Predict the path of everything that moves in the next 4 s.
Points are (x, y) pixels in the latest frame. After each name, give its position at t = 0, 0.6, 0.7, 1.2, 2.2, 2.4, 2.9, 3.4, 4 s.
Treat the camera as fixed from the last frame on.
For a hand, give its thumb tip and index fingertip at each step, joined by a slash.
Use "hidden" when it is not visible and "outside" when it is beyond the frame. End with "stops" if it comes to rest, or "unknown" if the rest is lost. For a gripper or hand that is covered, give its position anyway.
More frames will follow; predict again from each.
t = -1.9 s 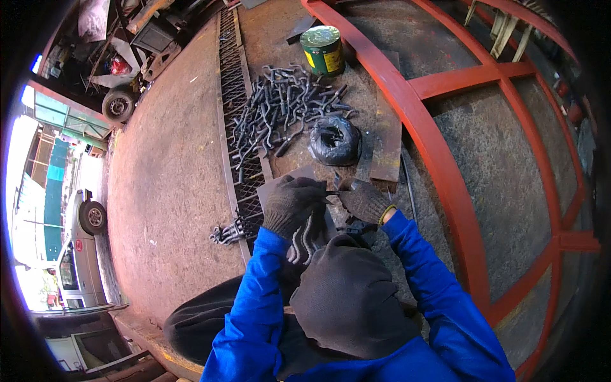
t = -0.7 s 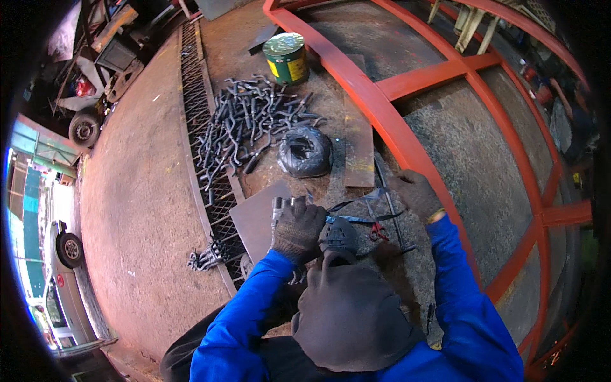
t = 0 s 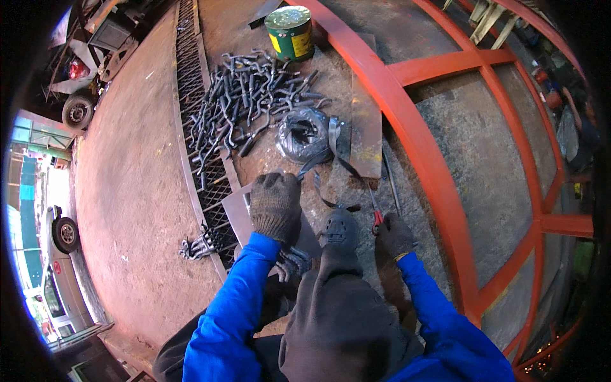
red-handled scissors: (376, 214) (396, 215) (404, 211) (344, 212) (327, 186) (328, 185) (328, 184) (328, 184) hidden
long strip of black plastic twine: (329, 199) (331, 203) (332, 205) (324, 199) (317, 181) (320, 188) (321, 188) (321, 192) (342, 204)
left hand: (295, 192)/(290, 186) (301, 187)/(297, 185) (302, 187)/(299, 185) (302, 188)/(300, 183) (300, 194)/(302, 185) (302, 194)/(303, 184) (301, 193)/(303, 184) (302, 193)/(304, 184) (273, 186)/(272, 178)
right hand: (382, 219)/(389, 217) (390, 226)/(387, 219) (394, 229)/(391, 219) (346, 229)/(339, 214) (332, 203)/(326, 190) (333, 203)/(326, 191) (334, 201)/(326, 190) (336, 200)/(330, 190) (395, 238)/(401, 229)

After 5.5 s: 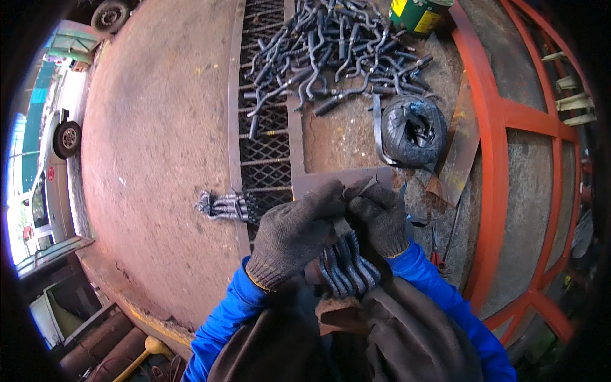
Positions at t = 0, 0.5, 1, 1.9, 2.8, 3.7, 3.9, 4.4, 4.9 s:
left hand: (340, 228)/(344, 195) (335, 203)/(331, 188) (331, 216)/(336, 199) (329, 194)/(325, 182) (337, 224)/(336, 208) (344, 233)/(335, 207) (342, 229)/(334, 205) (333, 247)/(335, 229) (332, 259)/(330, 248)
right hand: (349, 208)/(348, 197) (352, 208)/(352, 191) (350, 208)/(348, 182) (349, 216)/(352, 202) (351, 213)/(352, 202) (349, 204)/(343, 187) (352, 210)/(345, 198) (353, 199)/(353, 195) (350, 187)/(349, 183)

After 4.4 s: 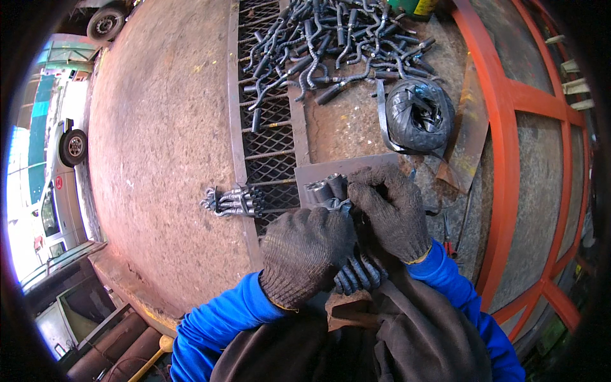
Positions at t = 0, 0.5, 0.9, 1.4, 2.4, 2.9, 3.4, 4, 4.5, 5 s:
bundle of bent steel rods: (348, 239) (348, 239) (351, 236) (339, 241) (347, 246) (347, 237) (358, 230) (381, 216) (372, 224) (378, 223)
left hand: (339, 242)/(339, 223) (337, 254)/(336, 243) (337, 240)/(333, 220) (322, 225)/(336, 220) (349, 228)/(350, 219) (312, 260)/(325, 253) (354, 265)/(380, 258) (417, 252)/(406, 222) (410, 250)/(399, 211) (408, 243)/(397, 213)
right hand: (357, 190)/(357, 186) (354, 178)/(353, 173) (355, 187)/(349, 173) (366, 207)/(357, 200) (382, 187)/(370, 193) (383, 251)/(386, 235) (427, 215)/(426, 208) (434, 208)/(437, 195) (416, 218)/(422, 190) (450, 193)/(453, 180)

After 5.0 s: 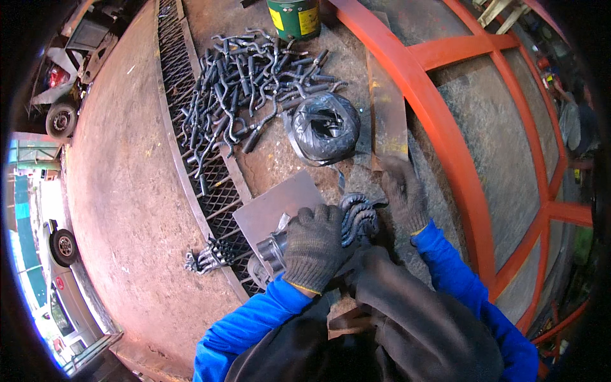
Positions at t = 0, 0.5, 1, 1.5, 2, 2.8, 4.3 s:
bundle of bent steel rods: (320, 234) (321, 233) (336, 235) (315, 240) (315, 240) (318, 233) (312, 241)
long strip of black plastic twine: (341, 180) (348, 176) (429, 196) (408, 190) (337, 176) (346, 195) (379, 240)
left hand: (357, 241)/(333, 219) (353, 252)/(331, 215) (358, 237)/(348, 213) (404, 304)/(412, 272) (303, 223)/(320, 232) (346, 263)/(350, 248) (363, 249)/(364, 227)
right hand: (380, 180)/(380, 168) (341, 190)/(342, 189) (423, 223)/(399, 204) (464, 174)/(443, 152) (395, 182)/(396, 162) (355, 220)/(347, 205) (382, 264)/(378, 249)

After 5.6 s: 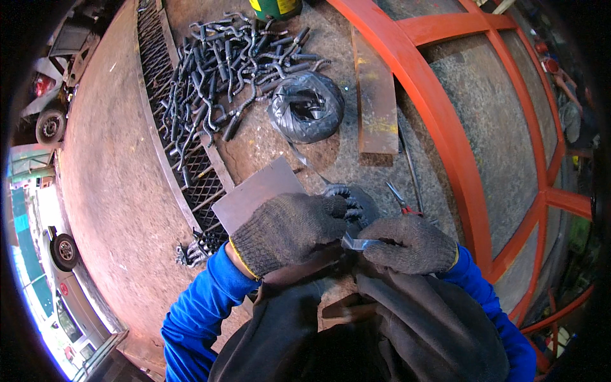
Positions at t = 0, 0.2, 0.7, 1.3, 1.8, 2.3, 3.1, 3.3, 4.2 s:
bundle of bent steel rods: (305, 224) (308, 222) (297, 224) (298, 223) (290, 228) stops
long strip of black plastic twine: (357, 243) (360, 241) (352, 232) (358, 226) (359, 222) (342, 230) (368, 208) (362, 206) (330, 231)
left hand: (332, 245)/(349, 226) (336, 244)/(353, 219) (346, 251)/(337, 235) (345, 248)/(348, 230) (353, 248)/(347, 232) (327, 226)/(334, 211) (323, 321)/(340, 312) (341, 328)/(353, 319) (324, 243)/(340, 237)
right hand: (369, 252)/(356, 242) (363, 251)/(354, 232) (358, 244)/(352, 221) (368, 238)/(361, 222) (367, 238)/(362, 220) (375, 228)/(374, 222) (372, 151)/(369, 149) (371, 147)/(372, 144) (332, 181)/(332, 164)

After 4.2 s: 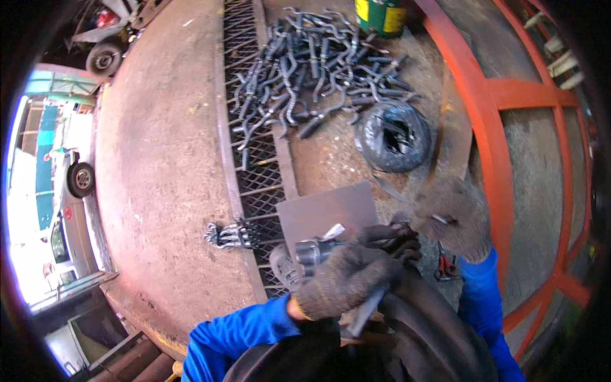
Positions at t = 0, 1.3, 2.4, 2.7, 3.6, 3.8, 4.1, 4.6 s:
bundle of bent steel rods: (351, 249) (351, 249) (365, 256) (362, 249) (365, 251) (360, 248) (355, 250) (349, 257)
long strip of black plastic twine: (396, 267) (418, 216) (412, 212) (411, 203) (415, 225) (402, 243) (427, 226) (399, 226)
left hand: (386, 277)/(398, 273) (406, 235)/(412, 218) (394, 255)/(391, 233) (397, 250)/(392, 230) (381, 254)/(380, 241) (388, 258)/(386, 245) (389, 262)/(388, 248) (382, 290)/(386, 278)
right hand: (415, 224)/(422, 210) (429, 236)/(432, 218) (437, 195)/(437, 180) (436, 179)/(435, 168) (452, 198)/(461, 189) (417, 241)/(421, 239) (406, 234)/(401, 237) (394, 228)/(398, 230)

